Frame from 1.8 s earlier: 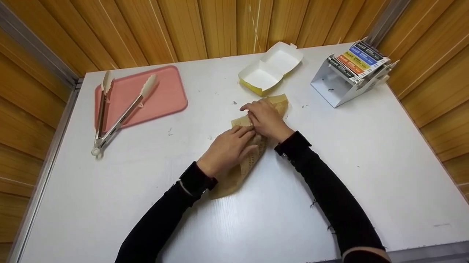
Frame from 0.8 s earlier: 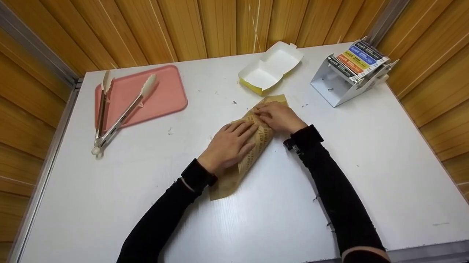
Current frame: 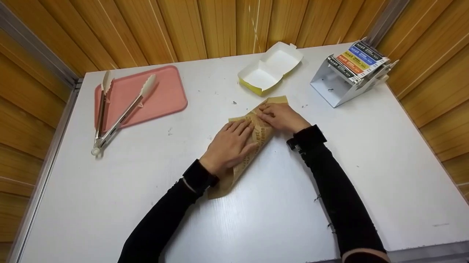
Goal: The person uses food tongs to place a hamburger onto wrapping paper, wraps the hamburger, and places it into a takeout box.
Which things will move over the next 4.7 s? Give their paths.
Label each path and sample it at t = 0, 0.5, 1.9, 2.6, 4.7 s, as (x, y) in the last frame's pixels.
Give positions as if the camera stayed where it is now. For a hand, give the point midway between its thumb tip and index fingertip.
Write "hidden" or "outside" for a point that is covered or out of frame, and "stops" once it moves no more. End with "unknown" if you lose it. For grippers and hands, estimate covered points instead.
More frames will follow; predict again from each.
right hand: (262, 116) (284, 101) (280, 108) (276, 120) (284, 113)

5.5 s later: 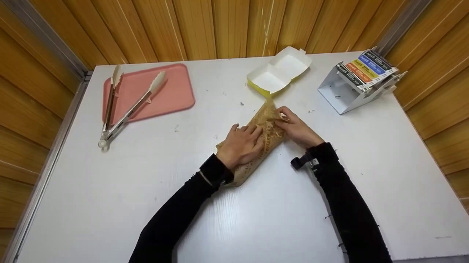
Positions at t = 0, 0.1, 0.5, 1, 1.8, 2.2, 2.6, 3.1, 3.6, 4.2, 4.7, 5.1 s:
hamburger in brown wrapping paper: (264, 139) (264, 139) (264, 139) (257, 150) (247, 151) (245, 149) (244, 148) (246, 145) (248, 144) (252, 142) (254, 140) (256, 139)
left hand: (265, 137) (265, 137) (266, 135) (263, 132) (259, 135) (244, 138) (242, 137) (236, 137) (240, 146) (242, 143) (244, 145) (247, 145)
right hand: (279, 121) (279, 117) (274, 116) (263, 136) (257, 148) (255, 150) (255, 150) (256, 159) (254, 163) (254, 161) (271, 152) (274, 148)

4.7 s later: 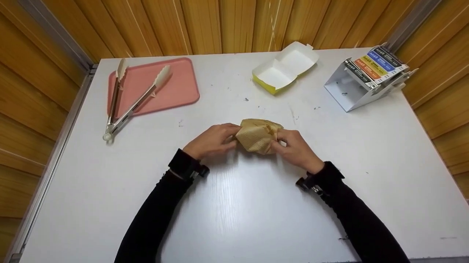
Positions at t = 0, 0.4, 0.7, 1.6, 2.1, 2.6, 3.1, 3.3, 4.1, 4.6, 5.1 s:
hamburger in brown wrapping paper: (259, 136) (260, 135) (262, 137) (263, 139) (267, 142) (266, 145) stops
left hand: (249, 141) (251, 141) (244, 136) (256, 130) (261, 132) (266, 134) (265, 134) (264, 134) (262, 132) (268, 144) (264, 135)
right hand: (276, 149) (278, 145) (282, 143) (278, 132) (276, 127) (275, 131) (271, 136) (266, 143) stops

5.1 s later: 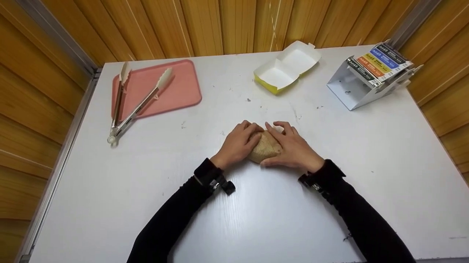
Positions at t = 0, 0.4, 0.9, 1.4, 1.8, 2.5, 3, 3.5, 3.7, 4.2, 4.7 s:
black sticker label: (361, 71) (361, 71) (361, 71) (361, 71) (361, 71) hidden hidden hidden (310, 91) (274, 127) (273, 138)
left hand: (266, 136) (266, 134) (270, 134) (273, 150) stops
right hand: (268, 146) (269, 145) (269, 148) (267, 150) (300, 114) (362, 61) (393, 56) (367, 69) (316, 92) (274, 138) (274, 141)

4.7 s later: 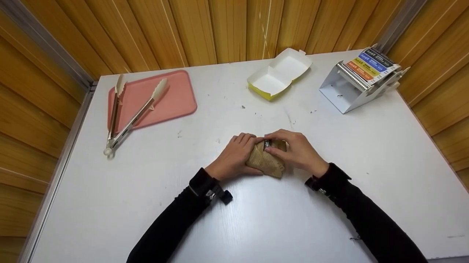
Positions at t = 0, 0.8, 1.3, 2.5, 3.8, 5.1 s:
yellow and white takeout box: (279, 75) (279, 75) (279, 75) (279, 75) (279, 74) (254, 102)
black sticker label: (267, 144) (269, 145) (270, 143) (260, 138) stops
left hand: (267, 159) (269, 158) (268, 159) (264, 153) stops
right hand: (269, 147) (267, 146) (266, 147) (262, 143) (272, 98) (272, 132)

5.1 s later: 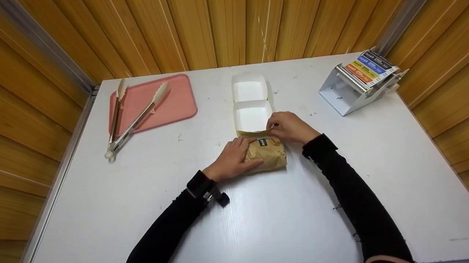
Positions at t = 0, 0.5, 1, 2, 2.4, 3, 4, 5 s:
hamburger in brown wrapping paper: (265, 153) (265, 154) (264, 154) (259, 131) (257, 107) (257, 116) stops
black sticker label: (262, 142) (262, 142) (262, 142) (260, 117) (259, 93) (258, 102) hidden (259, 106)
left hand: (264, 152) (265, 152) (263, 152) (254, 133) (255, 111) (246, 114) (246, 119) (244, 123)
right hand: (272, 135) (272, 133) (274, 153) (271, 130) (270, 106) (268, 114) (270, 114) (267, 121)

